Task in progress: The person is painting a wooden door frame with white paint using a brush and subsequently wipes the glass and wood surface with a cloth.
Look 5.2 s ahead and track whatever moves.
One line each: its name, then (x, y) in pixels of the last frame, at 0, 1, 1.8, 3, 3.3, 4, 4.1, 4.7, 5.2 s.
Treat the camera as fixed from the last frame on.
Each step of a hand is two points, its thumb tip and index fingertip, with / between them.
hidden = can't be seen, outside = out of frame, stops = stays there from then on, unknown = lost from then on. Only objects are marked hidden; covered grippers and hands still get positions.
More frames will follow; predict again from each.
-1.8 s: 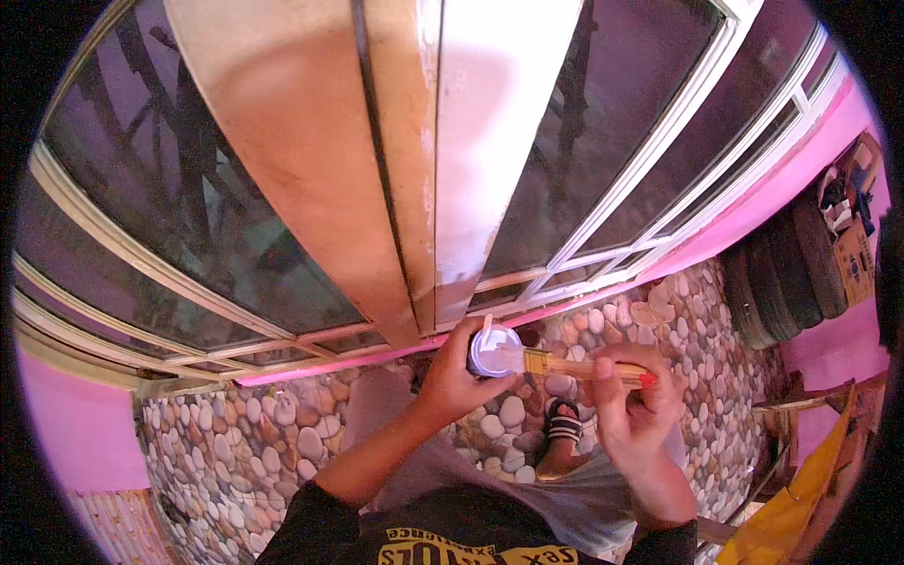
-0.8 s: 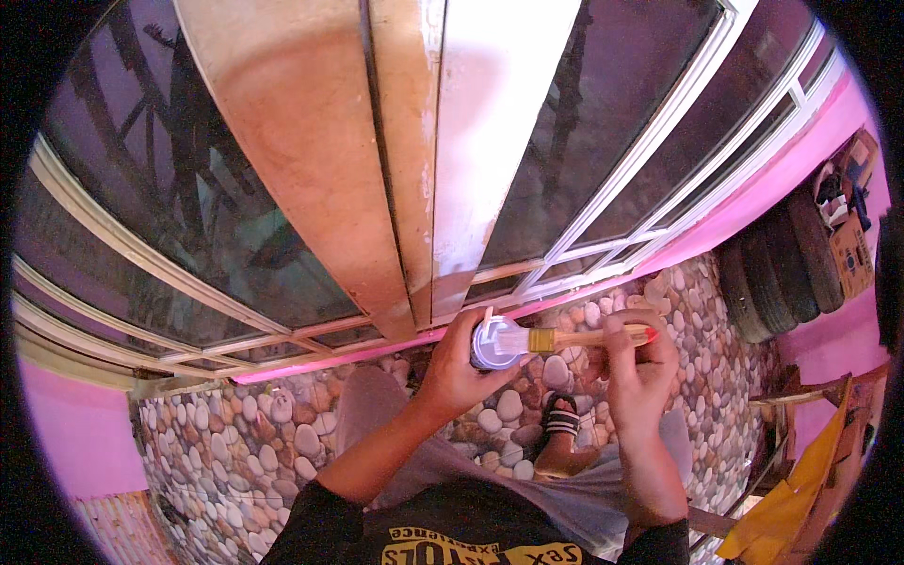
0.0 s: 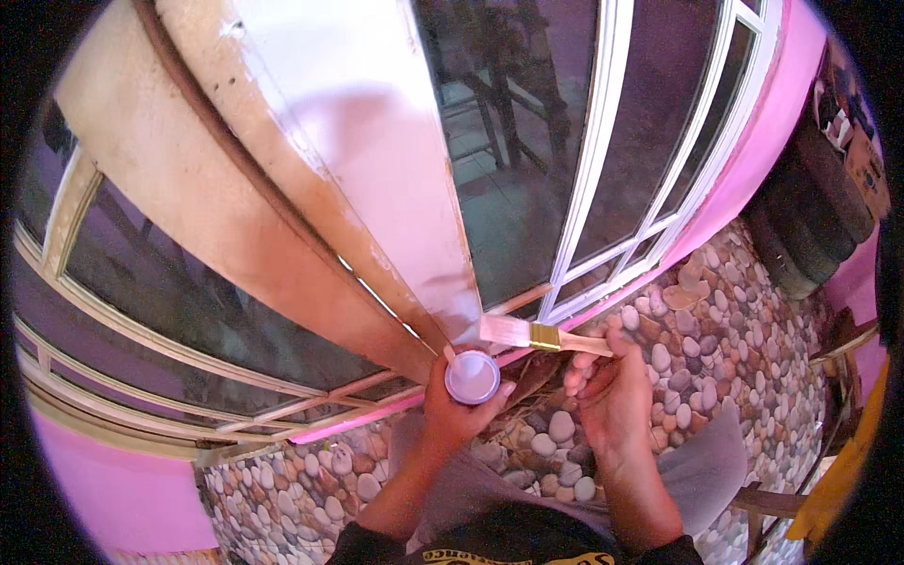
wooden paintbrush with red tip: (559, 340) (475, 300) (461, 294) (462, 287) (472, 298) stops
small cup of white paint: (472, 377) (435, 435) (428, 449) hidden hidden hidden hidden hidden hidden
left hand: (508, 389)/(469, 356) (476, 445)/(434, 404) (470, 452)/(429, 408) (476, 453)/(440, 410) (478, 454)/(443, 410) (481, 457)/(445, 410) (481, 456)/(444, 409) (481, 452)/(432, 403) (481, 463)/(441, 406)
right hand: (618, 332)/(590, 337) (472, 375)/(494, 323) (451, 372)/(476, 319) (459, 367)/(485, 309) (461, 372)/(488, 315) (461, 367)/(489, 305) (461, 367)/(486, 307) (466, 368)/(490, 309) (467, 370)/(495, 308)

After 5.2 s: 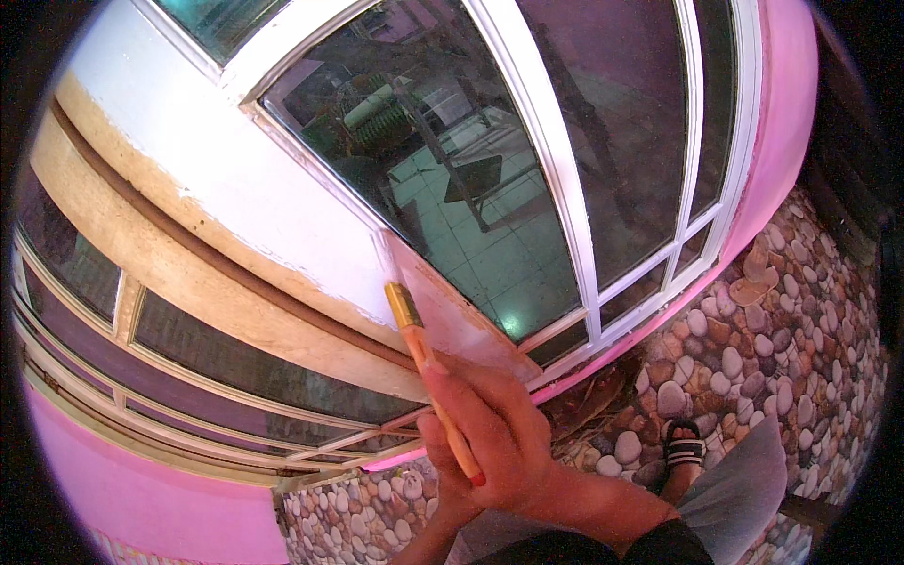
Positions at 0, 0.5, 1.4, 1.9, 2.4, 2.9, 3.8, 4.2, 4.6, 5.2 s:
wooden paintbrush with red tip: (420, 346) (451, 356) (459, 362) (483, 374) (467, 368) (475, 370) (486, 364) (471, 378) (523, 420) (512, 424)
left hand: (512, 491)/(480, 435) (516, 485)/(491, 435) (519, 478)/(500, 437) (518, 477)/(501, 441) (520, 476)/(502, 440) (523, 478)/(505, 443) (526, 479)/(507, 444) (524, 475)/(502, 442) (536, 444)/(501, 412) (537, 439)/(499, 403)
right hand: (429, 413)/(435, 362) (456, 413)/(464, 367) (465, 420)/(471, 375) (483, 427)/(489, 384) (464, 416)/(468, 369) (472, 422)/(476, 373) (475, 422)/(481, 371) (485, 440)/(482, 392) (543, 418)/(542, 402) (515, 427)/(520, 413)

